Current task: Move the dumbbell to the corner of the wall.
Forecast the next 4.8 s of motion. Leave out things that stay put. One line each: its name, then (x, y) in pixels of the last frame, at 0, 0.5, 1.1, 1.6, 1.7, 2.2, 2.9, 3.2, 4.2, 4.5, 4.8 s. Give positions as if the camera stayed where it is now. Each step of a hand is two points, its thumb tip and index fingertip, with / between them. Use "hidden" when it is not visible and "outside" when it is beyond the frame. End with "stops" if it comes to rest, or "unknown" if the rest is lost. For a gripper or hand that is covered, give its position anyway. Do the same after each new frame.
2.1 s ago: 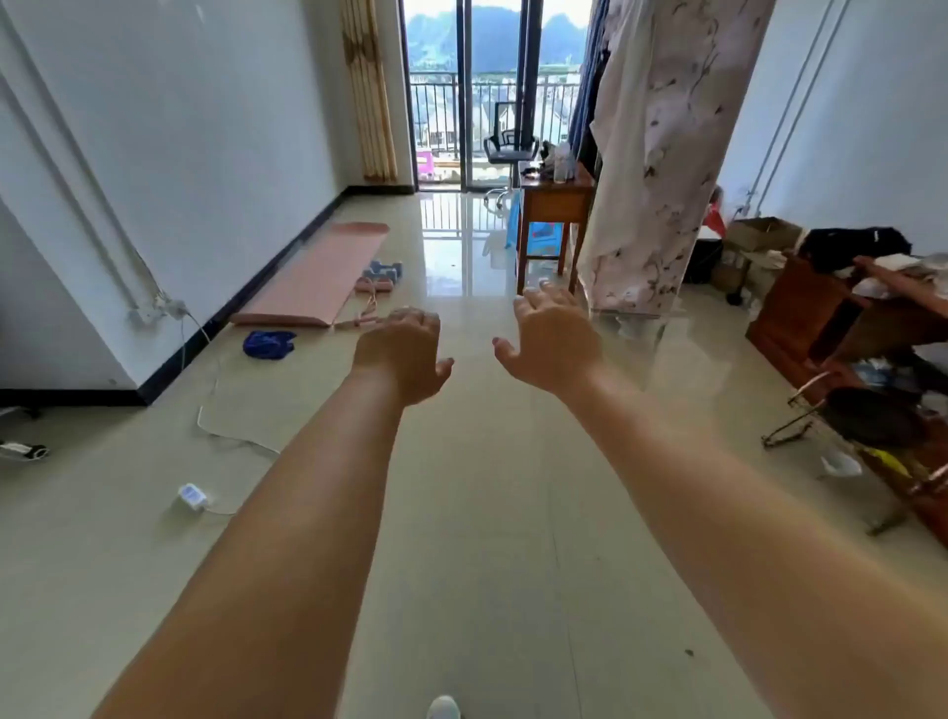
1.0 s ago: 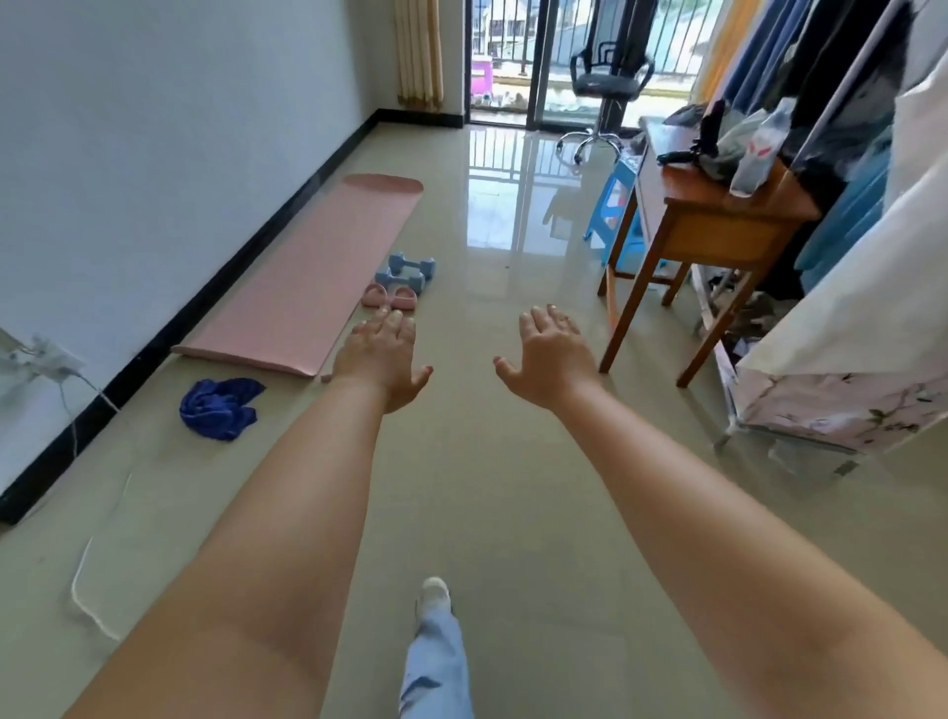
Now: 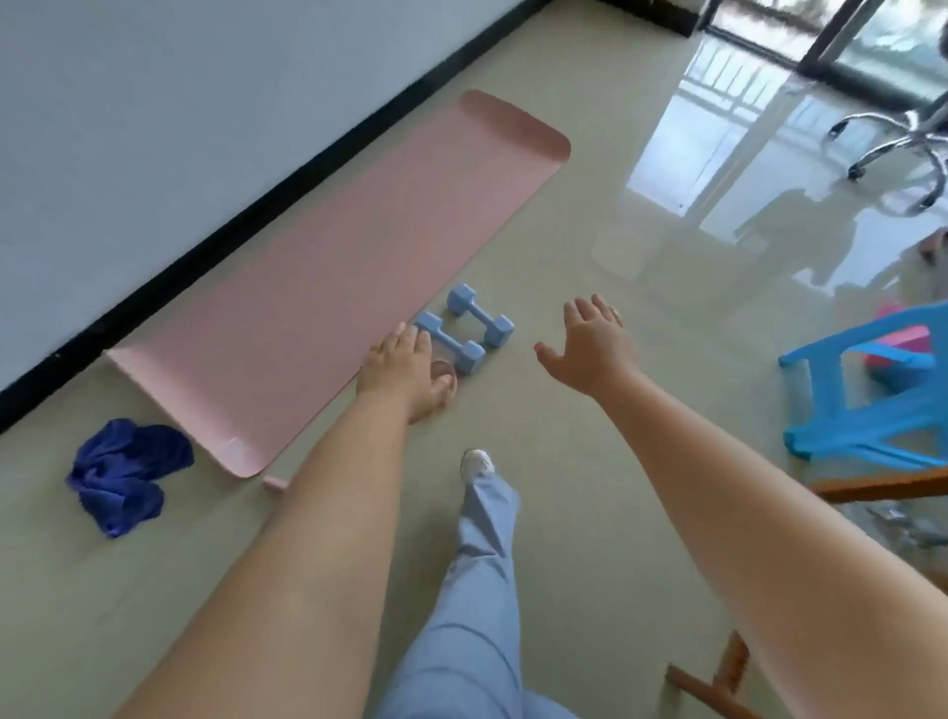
light blue dumbbell: (449, 341) (449, 341) (449, 341) (450, 355) (458, 342) (521, 189) outside outside outside (630, 42) (629, 49)
light blue dumbbell: (480, 314) (480, 314) (480, 314) (488, 329) (496, 321) (587, 190) outside outside (699, 7) (678, 43) (667, 43)
left hand: (449, 367)/(421, 317) (468, 247)/(440, 239) (454, 325)/(437, 332) (452, 335)/(439, 339) (459, 321)/(446, 324) (531, 155)/(520, 154) outside outside outside (638, 31)/(640, 32) (635, 40)/(638, 39)
right hand: (540, 342)/(572, 302) (511, 226)/(521, 216) (477, 302)/(485, 300) (479, 313)/(482, 305) (487, 302)/(490, 295) (583, 154)/(589, 147) outside outside outside (676, 33)/(675, 33) (666, 35)/(666, 34)

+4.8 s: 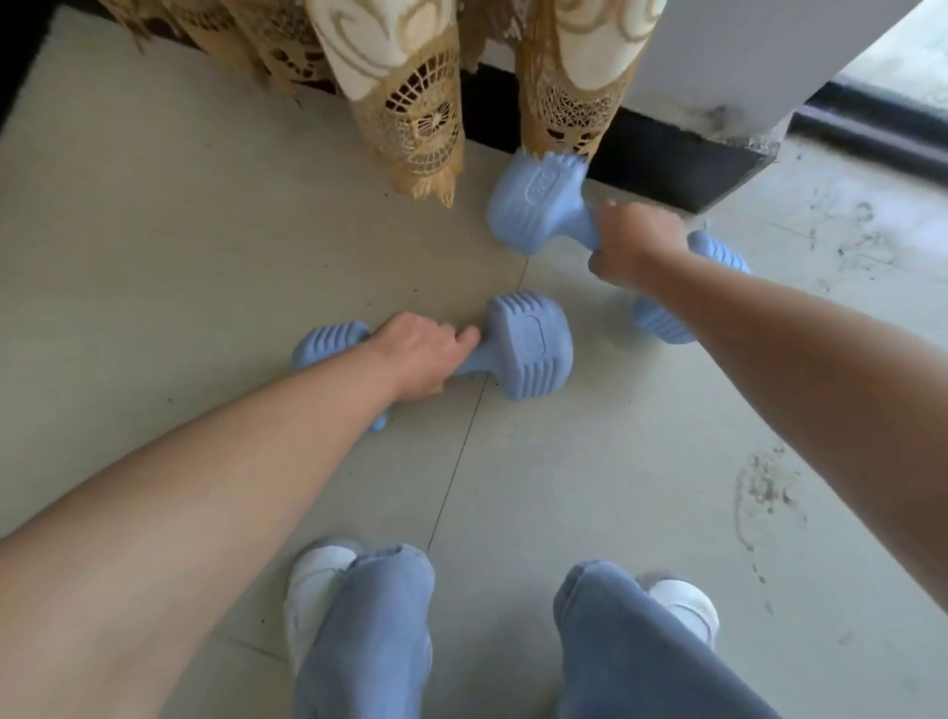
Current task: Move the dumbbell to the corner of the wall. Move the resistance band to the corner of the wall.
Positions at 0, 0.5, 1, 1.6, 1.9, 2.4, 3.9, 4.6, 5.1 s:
light blue dumbbell: (434, 362) (430, 349) (552, 293) (553, 296) (584, 353) stops
light blue dumbbell: (613, 245) (594, 196) stops
left hand: (444, 360)/(461, 320) (434, 344)/(454, 318) (557, 275)/(593, 257) (539, 287)/(565, 265) (571, 275)/(589, 183) unknown
right hand: (604, 248)/(603, 210) (582, 196)/(574, 161) (669, 304)/(674, 284) (653, 296)/(667, 274) (634, 250)/(661, 178) unknown

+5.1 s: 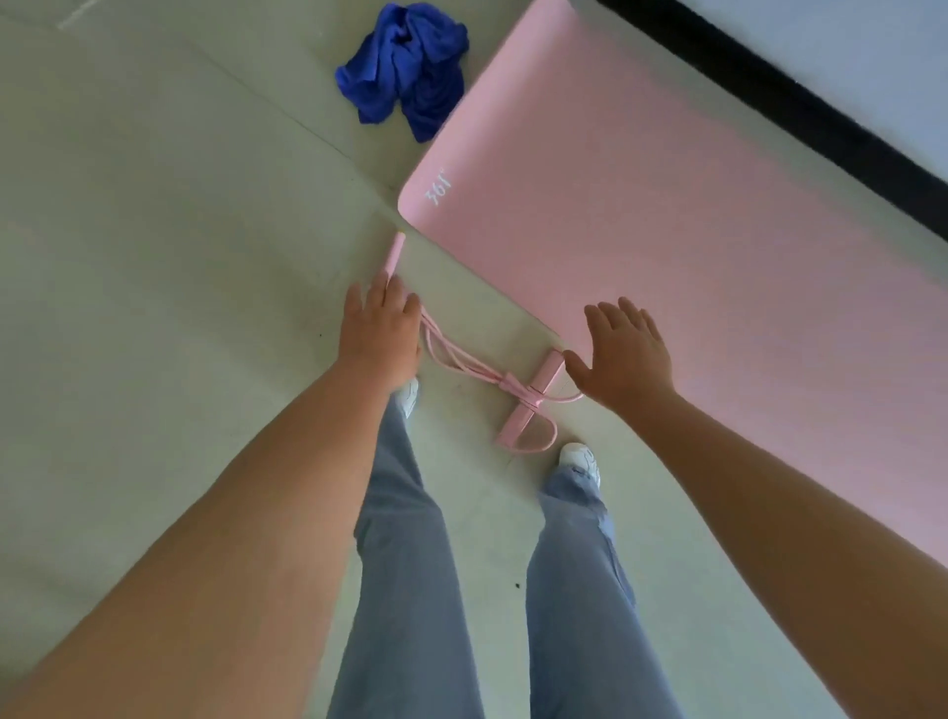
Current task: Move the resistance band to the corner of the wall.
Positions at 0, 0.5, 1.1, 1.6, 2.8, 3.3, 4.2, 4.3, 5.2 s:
pink pedal resistance band: (462, 360) (462, 360) (451, 353) (653, 355) outside outside outside outside outside
left hand: (411, 330)/(407, 286) (360, 335)/(373, 311) (409, 307)/(400, 314) (499, 332)/(537, 326) outside outside outside outside outside
right hand: (570, 350)/(593, 303) (493, 372)/(506, 362) (501, 398)/(507, 393) (610, 426)/(626, 435) outside outside outside outside outside

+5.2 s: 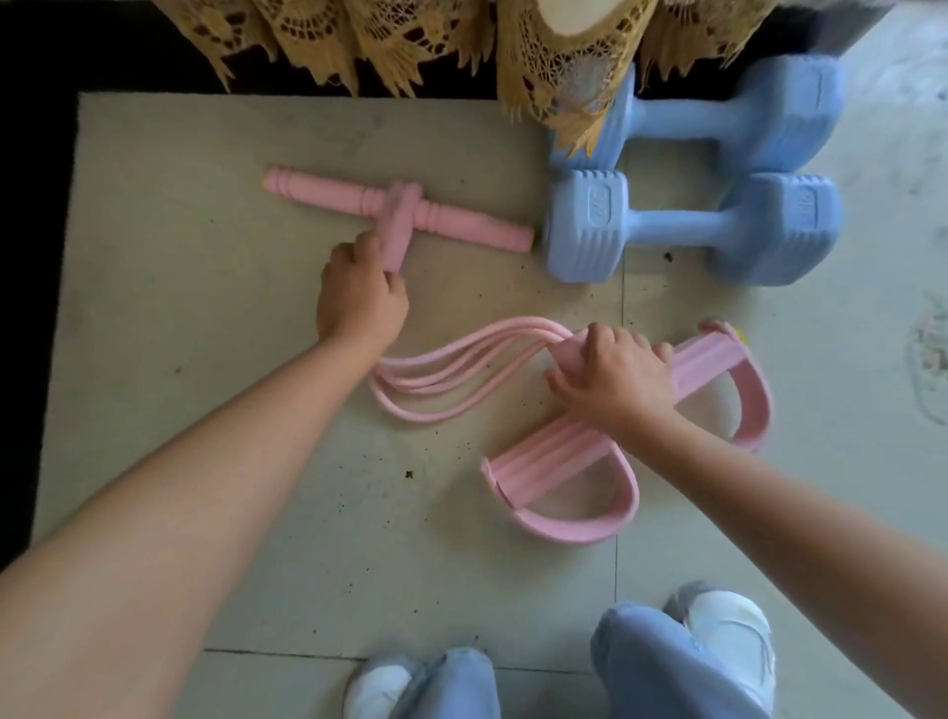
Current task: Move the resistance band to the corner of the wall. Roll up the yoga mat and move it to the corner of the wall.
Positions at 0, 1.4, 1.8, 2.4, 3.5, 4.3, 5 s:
pink pedal resistance band: (474, 363) (419, 247) (390, 264) (390, 264) hidden hidden hidden
left hand: (376, 269)/(363, 239) (384, 299)/(373, 279) (346, 317)/(319, 255) unknown
right hand: (557, 360)/(589, 342) (477, 250)/(490, 242) (443, 306)/(462, 240) unknown

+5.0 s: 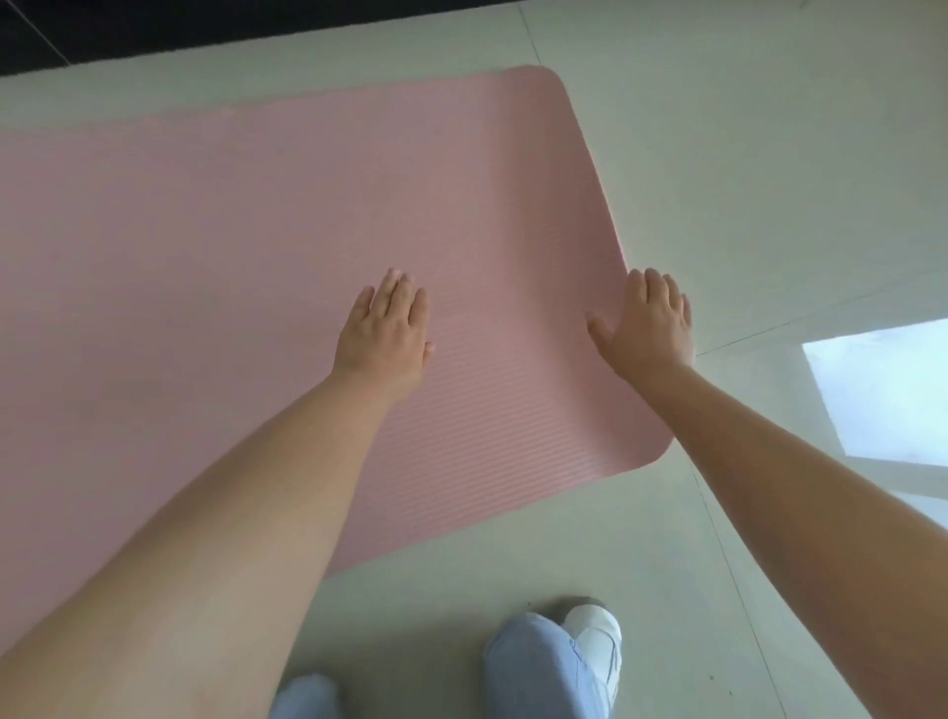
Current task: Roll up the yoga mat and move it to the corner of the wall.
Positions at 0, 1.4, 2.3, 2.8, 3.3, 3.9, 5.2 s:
pink yoga mat: (296, 319) (415, 336) (354, 349) (262, 384) (13, 419) (14, 429) outside
left hand: (429, 332)/(416, 273) (424, 320)/(426, 313) (382, 349)/(318, 318) (279, 378)/(274, 299) (156, 399)/(186, 353) (25, 451)/(41, 399) outside
right hand: (592, 315)/(638, 275) (473, 374)/(473, 365) (421, 412)/(416, 394) (296, 439)/(362, 424) (204, 520)/(214, 482) (81, 524)/(190, 509) outside

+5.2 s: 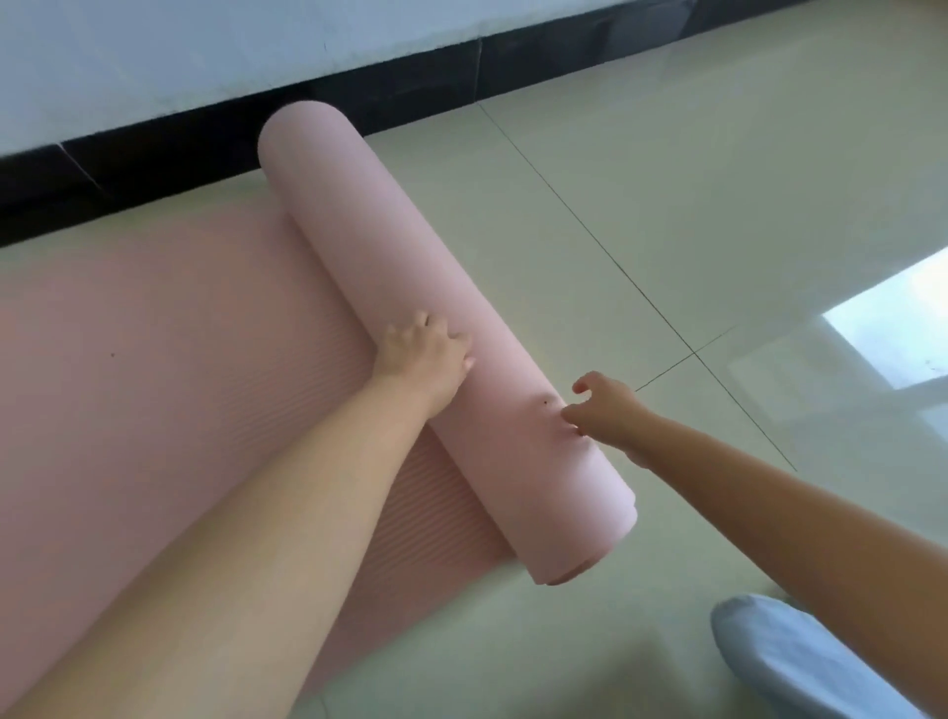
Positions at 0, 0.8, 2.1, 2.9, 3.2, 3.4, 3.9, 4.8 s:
pink yoga mat: (444, 348) (304, 418) outside outside outside outside hidden hidden
left hand: (468, 353)/(456, 334) (348, 448)/(355, 405) outside outside outside outside unknown
right hand: (566, 412)/(569, 394) (401, 541)/(422, 490) outside outside outside outside unknown

